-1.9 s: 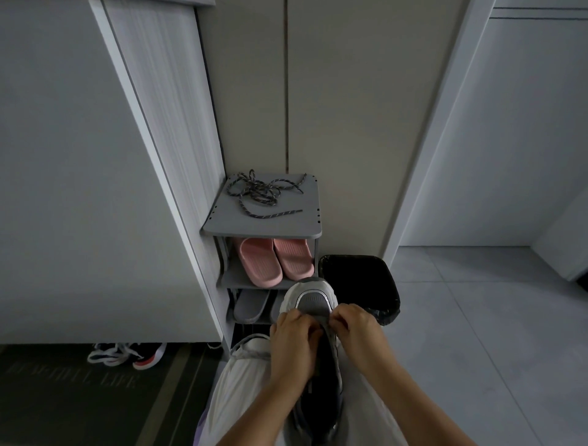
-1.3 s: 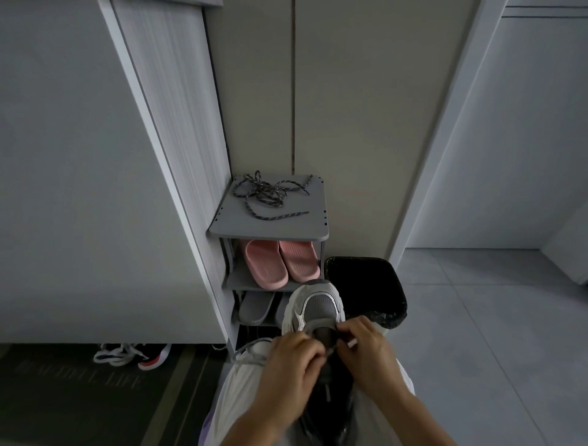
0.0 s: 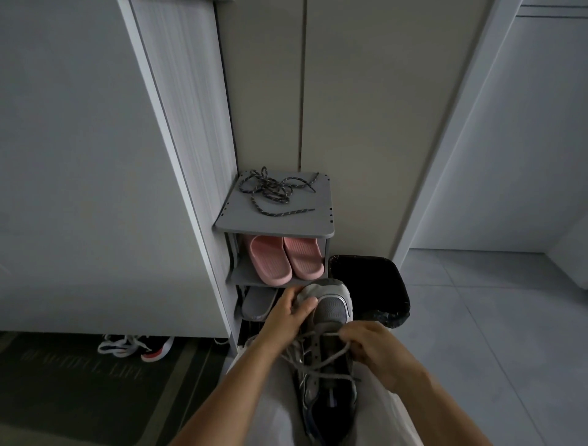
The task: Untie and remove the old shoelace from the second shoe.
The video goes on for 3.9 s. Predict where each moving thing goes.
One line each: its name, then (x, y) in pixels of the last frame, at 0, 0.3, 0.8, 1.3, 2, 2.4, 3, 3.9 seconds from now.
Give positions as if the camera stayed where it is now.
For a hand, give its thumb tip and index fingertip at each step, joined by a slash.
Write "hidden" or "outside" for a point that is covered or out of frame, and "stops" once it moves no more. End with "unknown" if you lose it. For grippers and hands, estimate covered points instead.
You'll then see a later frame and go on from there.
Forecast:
light gray shoelace: (319, 357) (361, 343) (311, 351) (341, 347) (340, 347) (305, 356) (340, 353) (346, 355)
right hand: (333, 337)/(348, 346) (414, 311)/(433, 323) (321, 345)/(334, 340) (392, 327)/(396, 331) (389, 336)/(397, 340) (321, 363)/(329, 346) (403, 347)/(412, 357) (407, 343)/(417, 350)

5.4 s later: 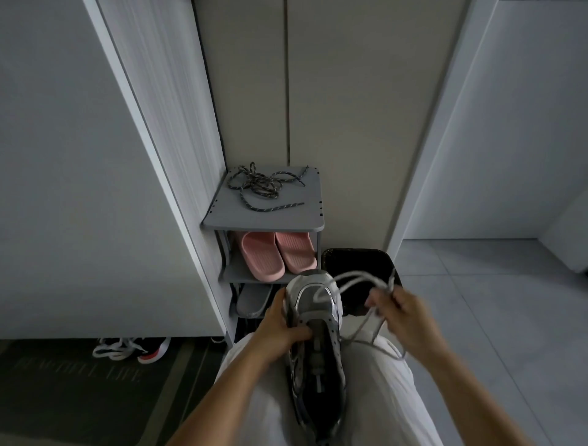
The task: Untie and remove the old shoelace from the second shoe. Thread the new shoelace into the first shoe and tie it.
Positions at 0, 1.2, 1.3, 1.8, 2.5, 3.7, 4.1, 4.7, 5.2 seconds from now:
gray and white sneaker: (316, 354) (281, 380) (284, 382) (279, 397) (278, 381) stops
dark speckled shoelace: (264, 189) (264, 189) (264, 189) (264, 189) (264, 189) (202, 162) (253, 316) (356, 325) (374, 336)
left hand: (316, 334)/(307, 291) (280, 375)/(267, 365) (282, 378)/(270, 370) (289, 401)/(273, 401) (253, 191)/(256, 185) (126, 116)/(139, 105) (237, 267)/(247, 289) (298, 399)/(297, 417) (309, 397)/(313, 408)
right hand: (371, 290)/(368, 306) (353, 263)/(354, 259) (354, 266)/(355, 261) (350, 274)/(350, 268) (346, 279)/(347, 273) (256, 232)/(255, 223) (263, 289)/(257, 301) (396, 243)/(377, 250) (382, 267)/(371, 272)

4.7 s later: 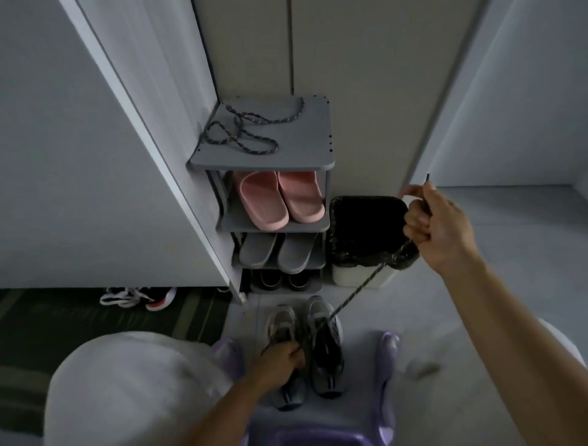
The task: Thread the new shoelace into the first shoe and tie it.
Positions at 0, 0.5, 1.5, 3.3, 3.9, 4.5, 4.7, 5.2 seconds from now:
gray and white sneaker: (325, 347) (325, 347) (319, 296) (317, 330) (317, 330) (313, 335) (312, 333) (312, 327)
dark speckled shoelace: (369, 279) (388, 285) (393, 307) (356, 273) (340, 295) (334, 289) (331, 286) (329, 286)
left hand: (304, 350)/(302, 367) (316, 346)/(319, 356) (299, 308)/(302, 310) (291, 340)/(286, 326) (313, 321)/(314, 299) (313, 310)/(315, 279) (310, 308)/(320, 282) (304, 292)/(319, 281)
right hand: (425, 183)/(401, 192) (402, 214)/(388, 221) (396, 257)/(388, 266) (348, 229)/(346, 235) (341, 301)/(341, 299) (335, 299)/(342, 307) (328, 283)/(332, 288) (328, 290)/(327, 286)

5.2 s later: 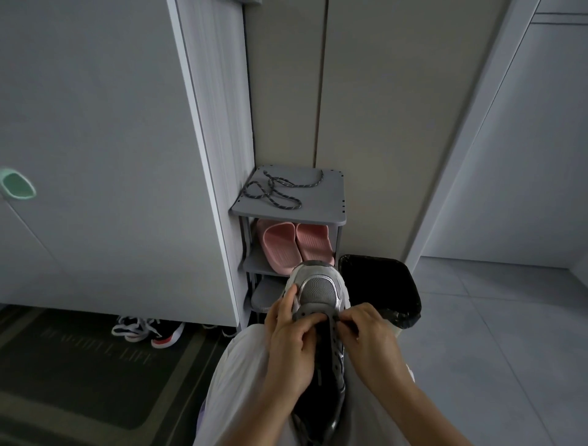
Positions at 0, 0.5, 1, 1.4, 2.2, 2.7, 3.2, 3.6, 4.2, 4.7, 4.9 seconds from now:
gray and white sneaker: (322, 348) (326, 347) (315, 353) (314, 357) (310, 352) (308, 352) (308, 350) (310, 350) (314, 347) stops
dark speckled shoelace: (337, 317) (338, 321) (273, 316) (310, 297) (299, 318) (299, 322) (298, 317) (304, 315) (287, 304) (290, 318) (294, 308)
left hand: (315, 319)/(329, 311) (329, 331)/(330, 327) (242, 318)/(239, 324) (308, 289)/(302, 289) (296, 331)/(307, 312) (296, 330)/(303, 311) (299, 324)/(301, 305) (298, 329)/(303, 308) (256, 283)/(260, 284) (272, 307)/(274, 317) (292, 304)/(288, 320)
right hand: (336, 320)/(335, 317) (336, 337)/(331, 314) (329, 342)/(334, 313) (301, 303)/(300, 297) (303, 326)/(311, 331) (310, 322)/(314, 335) (305, 321)/(298, 321) (310, 322)/(307, 324) (337, 296)/(338, 295) (345, 312)/(347, 313) (345, 284)/(342, 276)

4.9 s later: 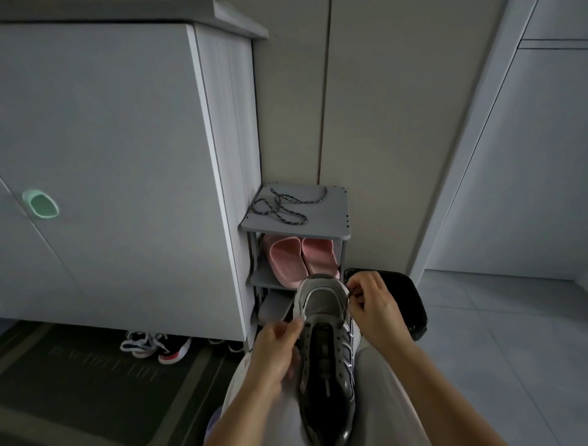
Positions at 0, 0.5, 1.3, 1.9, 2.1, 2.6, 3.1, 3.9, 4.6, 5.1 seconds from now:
gray and white sneaker: (325, 359) (323, 352) (327, 351) (327, 351) (327, 344) (328, 323) (326, 322) (327, 336) (326, 343) (323, 348)
dark speckled shoelace: (303, 319) (286, 298) (338, 307) (318, 303) (320, 297) (324, 273) (326, 262) (341, 279) (324, 308) (308, 327)
left hand: (301, 315)/(297, 331) (249, 248)/(254, 253) (306, 310)/(310, 318) (287, 233)/(287, 233) (294, 228)/(296, 230) (313, 225)/(314, 223) (317, 220)/(317, 219) (322, 251)/(330, 247) (318, 304)/(307, 303) (303, 339)/(309, 320)
right hand: (351, 296)/(348, 288) (349, 288)/(349, 282) (347, 275)/(340, 270) (347, 249)/(336, 246) (341, 243)/(333, 240) (345, 229)/(338, 220) (340, 229)/(338, 218) (345, 262)/(344, 242) (330, 317)/(329, 311) (312, 329)/(315, 325)

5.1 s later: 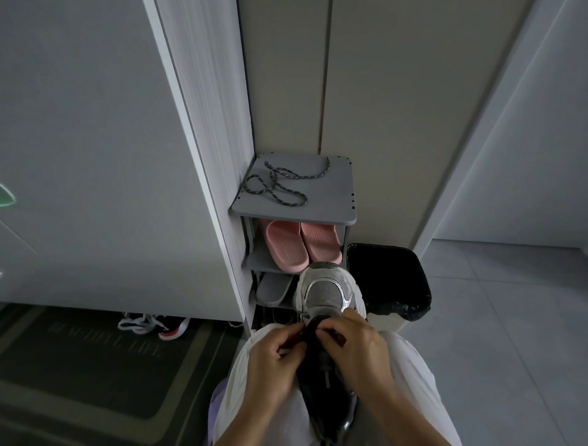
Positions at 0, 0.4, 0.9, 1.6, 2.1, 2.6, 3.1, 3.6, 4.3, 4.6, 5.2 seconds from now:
gray and white sneaker: (326, 352) (325, 351) (328, 349) (327, 349) (327, 351) (324, 352) (329, 350) (332, 348) (335, 341) (327, 348) (334, 351)
dark speckled shoelace: (310, 328) (308, 329) (293, 323) (325, 318) (292, 330) (284, 337) (313, 307) (315, 299) (273, 369) (300, 322) (261, 355)
left hand: (304, 341)/(310, 322) (308, 340)/(311, 326) (223, 312)/(230, 309) (302, 328)/(301, 331) (286, 333)/(286, 322) (259, 343)/(260, 346) (315, 291)/(315, 292) (284, 315)/(292, 325) (320, 295)/(328, 298) (309, 298)/(314, 301) (341, 332)/(343, 332)
right hand: (314, 331)/(317, 326) (312, 328)/(311, 327) (351, 322)/(349, 310) (356, 296)/(354, 298) (335, 315)/(333, 306) (340, 321)/(334, 312) (336, 318)/(337, 317) (367, 253)/(356, 261) (278, 329)/(277, 327) (329, 327)/(346, 319) (349, 329)/(345, 330)

